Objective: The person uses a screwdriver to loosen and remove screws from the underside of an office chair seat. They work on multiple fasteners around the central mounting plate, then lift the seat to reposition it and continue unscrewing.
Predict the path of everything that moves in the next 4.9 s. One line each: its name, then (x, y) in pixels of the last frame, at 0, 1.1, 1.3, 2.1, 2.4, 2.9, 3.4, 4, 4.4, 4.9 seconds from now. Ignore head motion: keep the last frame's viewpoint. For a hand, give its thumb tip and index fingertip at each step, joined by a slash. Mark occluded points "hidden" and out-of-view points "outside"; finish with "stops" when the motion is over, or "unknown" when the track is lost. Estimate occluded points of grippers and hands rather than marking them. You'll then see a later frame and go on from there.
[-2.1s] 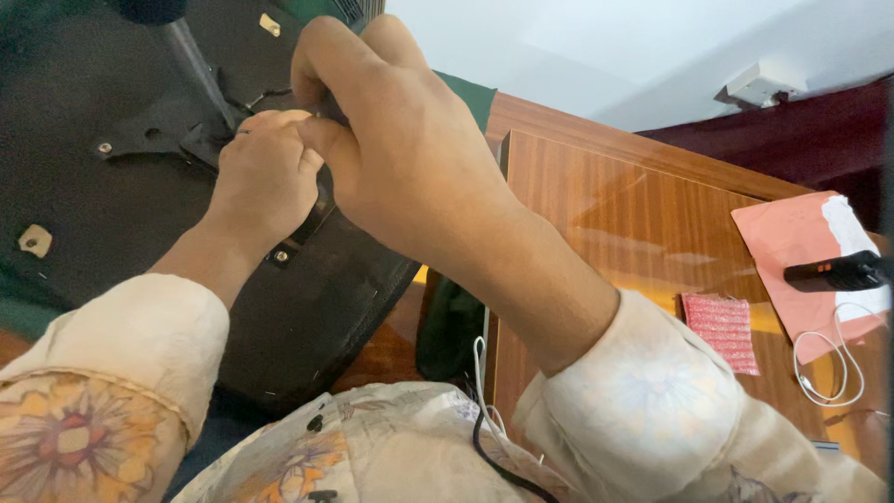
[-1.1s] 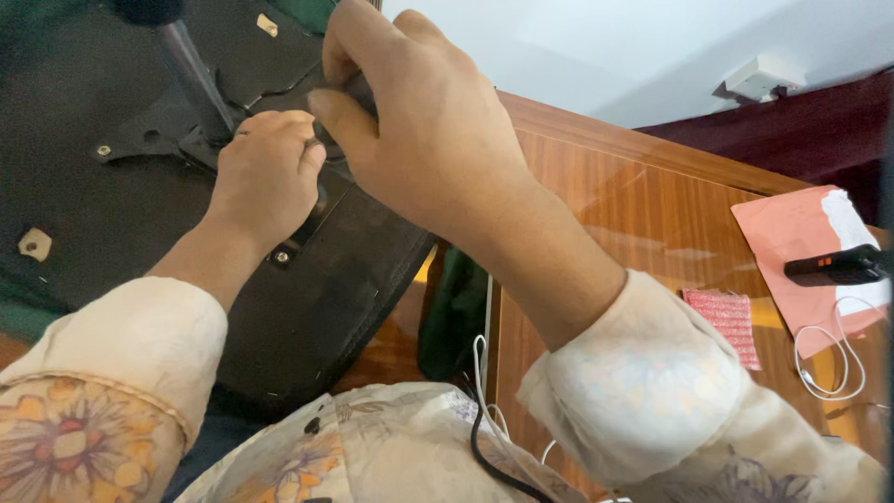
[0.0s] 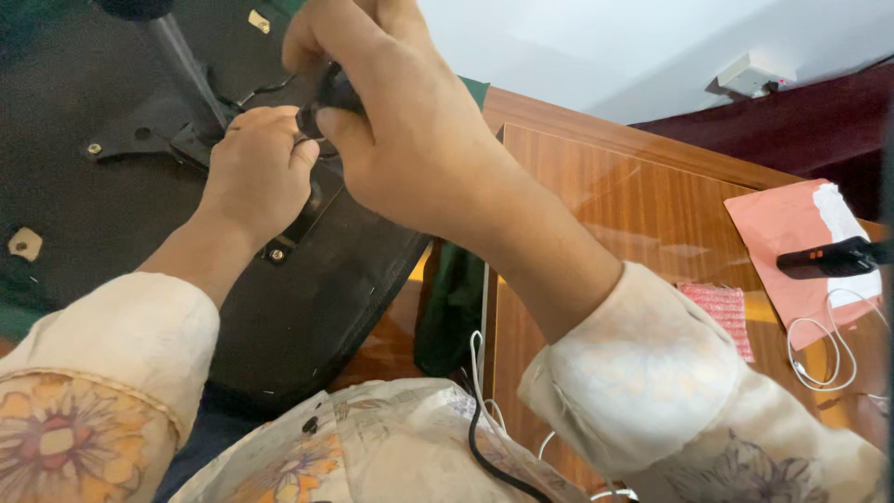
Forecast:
black-handled screwdriver: (316, 115) (299, 101) (287, 83) (311, 113) (301, 106) (275, 125) (307, 99) (298, 80) (310, 97) (324, 98)
right hand: (331, 103)/(313, 52) (302, 77)/(261, 19) (280, 70)/(281, 22) (324, 105)/(323, 67) (316, 101)/(290, 65) (248, 161)/(233, 113) (305, 75)/(297, 44) (288, 95)/(279, 44) (301, 92)/(292, 39) (324, 78)/(342, 38)

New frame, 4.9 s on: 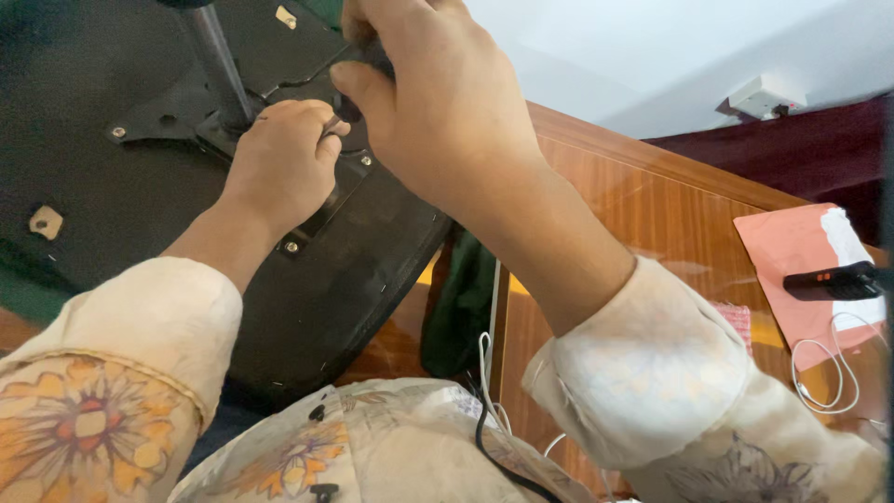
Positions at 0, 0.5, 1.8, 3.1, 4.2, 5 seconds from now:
black-handled screwdriver: (349, 101) (367, 100) (341, 95) (360, 94) (368, 92) (345, 82)
left hand: (335, 136)/(336, 136) (335, 137)/(341, 131) (327, 141)/(329, 138) (321, 137)/(334, 131) stops
right hand: (355, 80)/(375, 43) (383, 72)/(402, 34) (365, 85)/(331, 30) (368, 56)/(385, 15) (392, 78)/(399, 20) (339, 18)/outside

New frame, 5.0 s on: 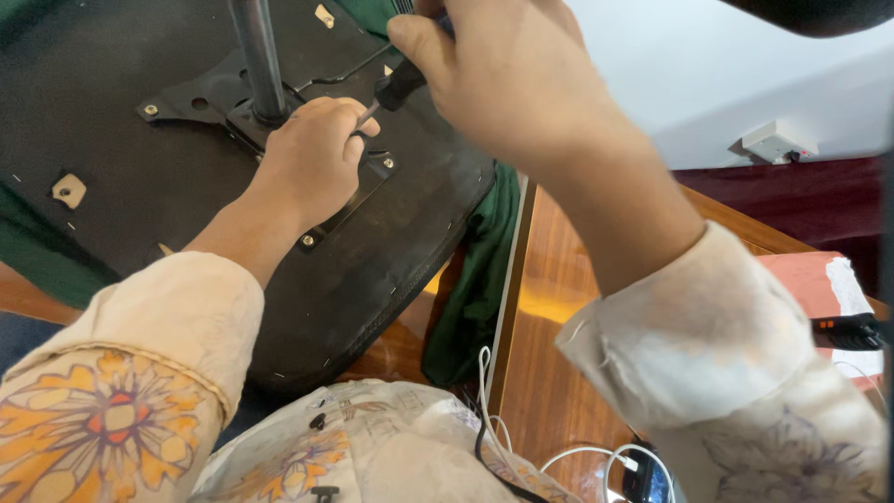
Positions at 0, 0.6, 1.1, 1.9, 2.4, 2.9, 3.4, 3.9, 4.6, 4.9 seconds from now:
black-handled screwdriver: (394, 89) (411, 105) (403, 110) (401, 117) (397, 127) (408, 144) (396, 116) (385, 111) (386, 108) (392, 121)
left hand: (356, 136)/(366, 134) (357, 135)/(367, 125) (361, 136)/(372, 134) (365, 142)/(372, 137) (373, 145)/(375, 134) (366, 148)/(372, 139) (373, 148)/(357, 151) (368, 150)/(349, 158) (365, 151)/(352, 163) (368, 149)/(367, 137)
right hand: (402, 30)/outside (455, 119)/(452, 18) (420, 78)/(448, 40) (428, 119)/(441, 60) (426, 134)/(416, 89) (463, 170)/(449, 125) (413, 115)/(429, 85) (405, 97)/(425, 57) (412, 121)/(427, 86) (432, 126)/(424, 81)

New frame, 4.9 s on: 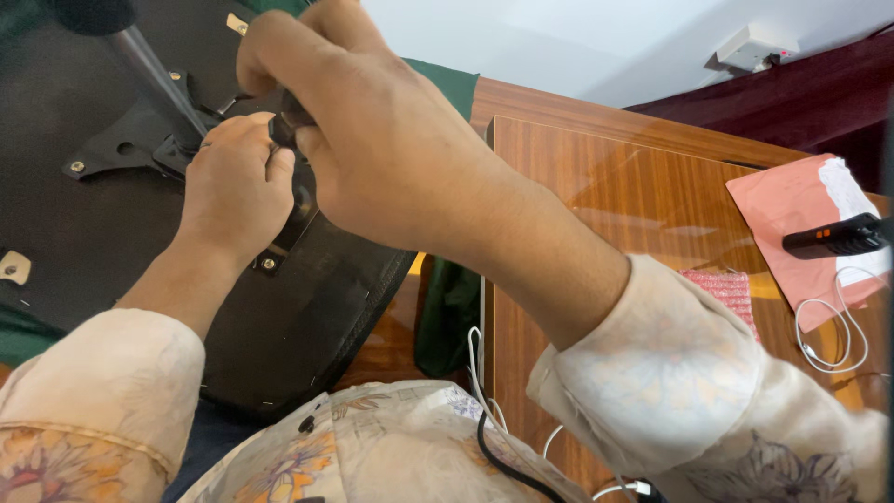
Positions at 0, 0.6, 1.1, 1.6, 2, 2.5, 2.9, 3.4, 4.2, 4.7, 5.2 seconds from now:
black-handled screwdriver: (285, 123) (283, 106) (264, 120) (281, 106) (284, 116) (293, 112) (294, 138) (284, 148) (289, 130) (305, 141) (311, 140)
left hand: (284, 154)/(282, 142) (283, 151)/(283, 133) (272, 173)/(274, 159) (283, 161)/(270, 167) (288, 157)/(275, 162) (287, 163)/(279, 163) (289, 160)/(279, 155) (281, 156)/(280, 156) (284, 155)/(280, 139) (295, 150)/(282, 159) (290, 150)/(284, 160)
right hand: (298, 125)/(265, 77) (283, 124)/(285, 77) (235, 139)/(247, 73) (273, 115)/(287, 82) (275, 99)/(292, 77) (282, 113)/(304, 83) (319, 143)/(286, 103) (304, 170)/(264, 138) (287, 134)/(304, 89) (318, 137)/(310, 94) (320, 145)/(326, 90)

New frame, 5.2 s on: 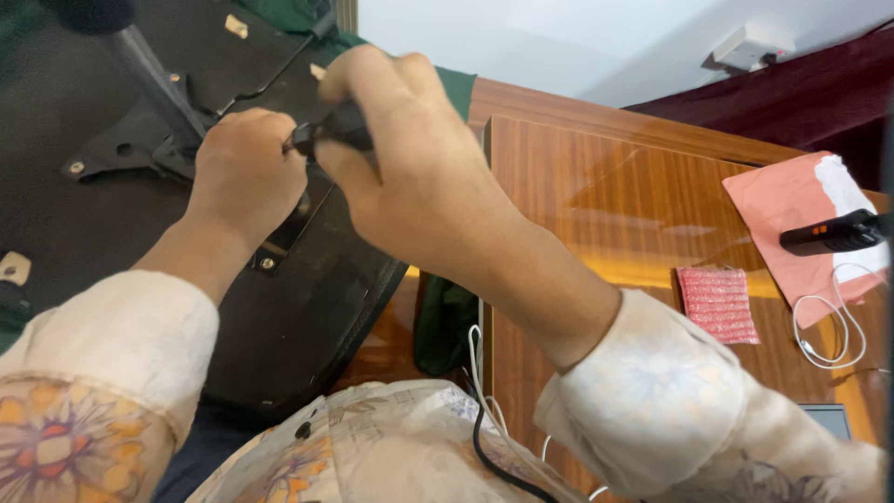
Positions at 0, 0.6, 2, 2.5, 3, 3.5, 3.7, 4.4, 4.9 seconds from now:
black-handled screwdriver: (310, 137) (308, 137) (281, 296) (291, 284) (294, 292) (299, 260) (297, 218) (45, 354) outside
left hand: (289, 148)/(283, 158) (298, 145)/(289, 162) outside outside (188, 59)/(221, 105) (161, 218)/(156, 179) (152, 310)/(139, 293) (43, 298)/(53, 294) outside
right hand: (319, 139)/(325, 85) (332, 155)/(309, 104) (346, 295)/(346, 283) (347, 290)/(347, 278) (346, 291)/(348, 280) (357, 304)/(344, 268) (350, 288)/(335, 247) (206, 202)/(294, 128) (221, 186)/(255, 118)

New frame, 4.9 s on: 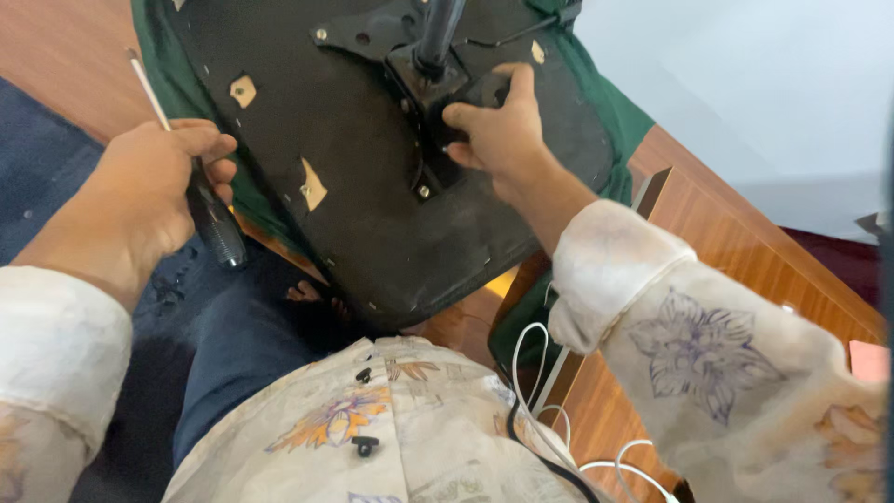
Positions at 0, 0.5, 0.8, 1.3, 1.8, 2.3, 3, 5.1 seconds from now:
black-handled screwdriver: (187, 165) (202, 217) (200, 220) (206, 237) (229, 218) (224, 197) (273, 168) (661, 106)
black office chair: (409, 101) (404, 96) (405, 83) (411, 85) (395, 86) (391, 92) (401, 64) (454, 100)
left hand: (209, 133)/(212, 129) (226, 190)/(229, 186) (226, 193)/(228, 187) (233, 214)/(236, 209) (259, 202)/(261, 195) (253, 181)/(254, 174) (288, 147)/(294, 145) (279, 158)/(270, 148)
right hand: (446, 110)/(488, 70) (453, 116)/(476, 58) (453, 107)/(485, 38) (452, 91)/(487, 48) (450, 116)/(491, 57) (450, 234)/(499, 219) (327, 216)/(350, 165) outside/(695, 18)

